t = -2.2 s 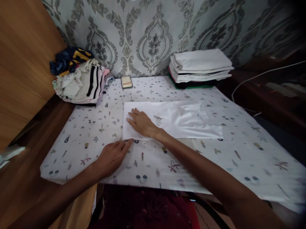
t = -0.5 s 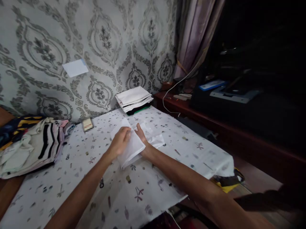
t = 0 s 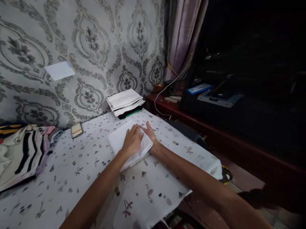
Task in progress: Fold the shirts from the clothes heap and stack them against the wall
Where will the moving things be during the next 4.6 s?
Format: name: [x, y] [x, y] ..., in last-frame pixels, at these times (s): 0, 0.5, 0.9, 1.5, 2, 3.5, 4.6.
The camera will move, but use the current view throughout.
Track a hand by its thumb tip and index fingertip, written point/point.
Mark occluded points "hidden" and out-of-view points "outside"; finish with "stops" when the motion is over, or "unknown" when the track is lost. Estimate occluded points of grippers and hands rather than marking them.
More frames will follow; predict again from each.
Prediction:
left hand: [142, 133]/[141, 126] [145, 134]/[143, 129] [141, 163]/[145, 155] [117, 132]/[114, 134] [116, 129]/[113, 134] [114, 187]/[118, 186] [118, 148]/[111, 142]
right hand: [146, 120]/[131, 124] [148, 118]/[139, 121] [136, 133]/[133, 129] [126, 131]/[125, 127] [126, 131]/[127, 127] [108, 144]/[106, 140] [124, 131]/[123, 128]

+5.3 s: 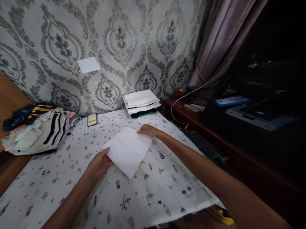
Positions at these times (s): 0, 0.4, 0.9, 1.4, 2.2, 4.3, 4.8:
white shirt: [129, 150] [131, 140] [141, 93] [140, 98] stops
cream tank top with black stripes: [54, 130] [54, 130] [54, 130] [54, 130] [54, 130] [7, 143] [13, 178]
navy shirt with yellow lettering: [26, 115] [26, 115] [26, 115] [26, 115] [26, 115] [87, 155] [22, 115]
left hand: [111, 148]/[113, 147] [120, 142]/[120, 135] [131, 94]/[129, 89] [131, 102]/[127, 97] [53, 120]/[55, 116] outside outside
right hand: [138, 134]/[141, 134] [141, 127]/[141, 127] [152, 90]/[152, 89] [139, 93]/[140, 90] [131, 100]/[130, 100] [94, 141]/[97, 142] outside

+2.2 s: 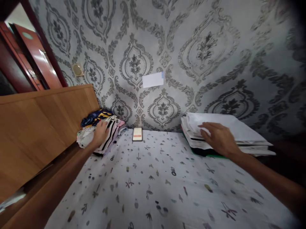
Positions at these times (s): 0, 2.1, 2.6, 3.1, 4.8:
cream tank top with black stripes: [108, 135] [79, 146] [73, 185] [82, 200] [82, 199]
navy shirt with yellow lettering: [96, 117] [139, 194] [100, 121] [87, 143] hidden
left hand: [108, 129]/[110, 125] [45, 119]/[44, 113] [40, 175]/[50, 173] [84, 168]/[88, 170] unknown
right hand: [201, 130]/[197, 129] [140, 173]/[141, 173] [81, 97]/[80, 96] [92, 167]/[87, 179] [83, 208]/[87, 202]

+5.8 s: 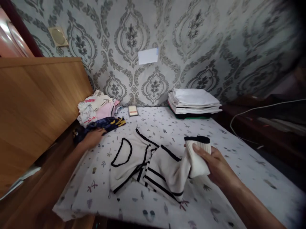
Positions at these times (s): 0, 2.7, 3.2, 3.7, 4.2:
cream tank top with black stripes: hidden [166, 166] [160, 160] [164, 162] [164, 162]
navy shirt with yellow lettering: [98, 127] [91, 133] stops
left hand: [104, 137]/[109, 135] [120, 115]/[117, 116] [119, 122]/[119, 123] [155, 128]/[156, 125] [151, 137]/[152, 131]

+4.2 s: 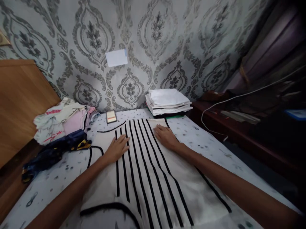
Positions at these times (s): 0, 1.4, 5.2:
cream tank top with black stripes: [143, 170] [136, 166] [137, 145]
smartphone: [111, 116] [111, 116] [110, 109]
left hand: [128, 145]/[130, 137] [80, 199]/[94, 190] [114, 114]/[102, 106]
right hand: [156, 133]/[153, 130] [223, 218]/[205, 208] unknown

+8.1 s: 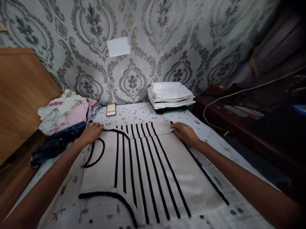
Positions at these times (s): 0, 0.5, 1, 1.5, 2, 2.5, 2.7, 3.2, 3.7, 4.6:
left hand: [99, 131]/[104, 129] [93, 137]/[96, 139] [127, 137]/[130, 139] [113, 143]/[116, 141] [96, 137]/[99, 137] [113, 136]/[112, 127] [117, 137]/[116, 129] [135, 146]/[136, 148] [124, 139]/[124, 130] [121, 209]/[129, 204]
right hand: [175, 130]/[169, 128] [179, 135]/[175, 133] [178, 134]/[174, 132] [181, 136]/[176, 134] [182, 136]/[172, 134] [156, 131]/[157, 123] [163, 128]/[161, 122] [163, 129]/[161, 123] [156, 138]/[153, 130] [225, 210]/[207, 199]

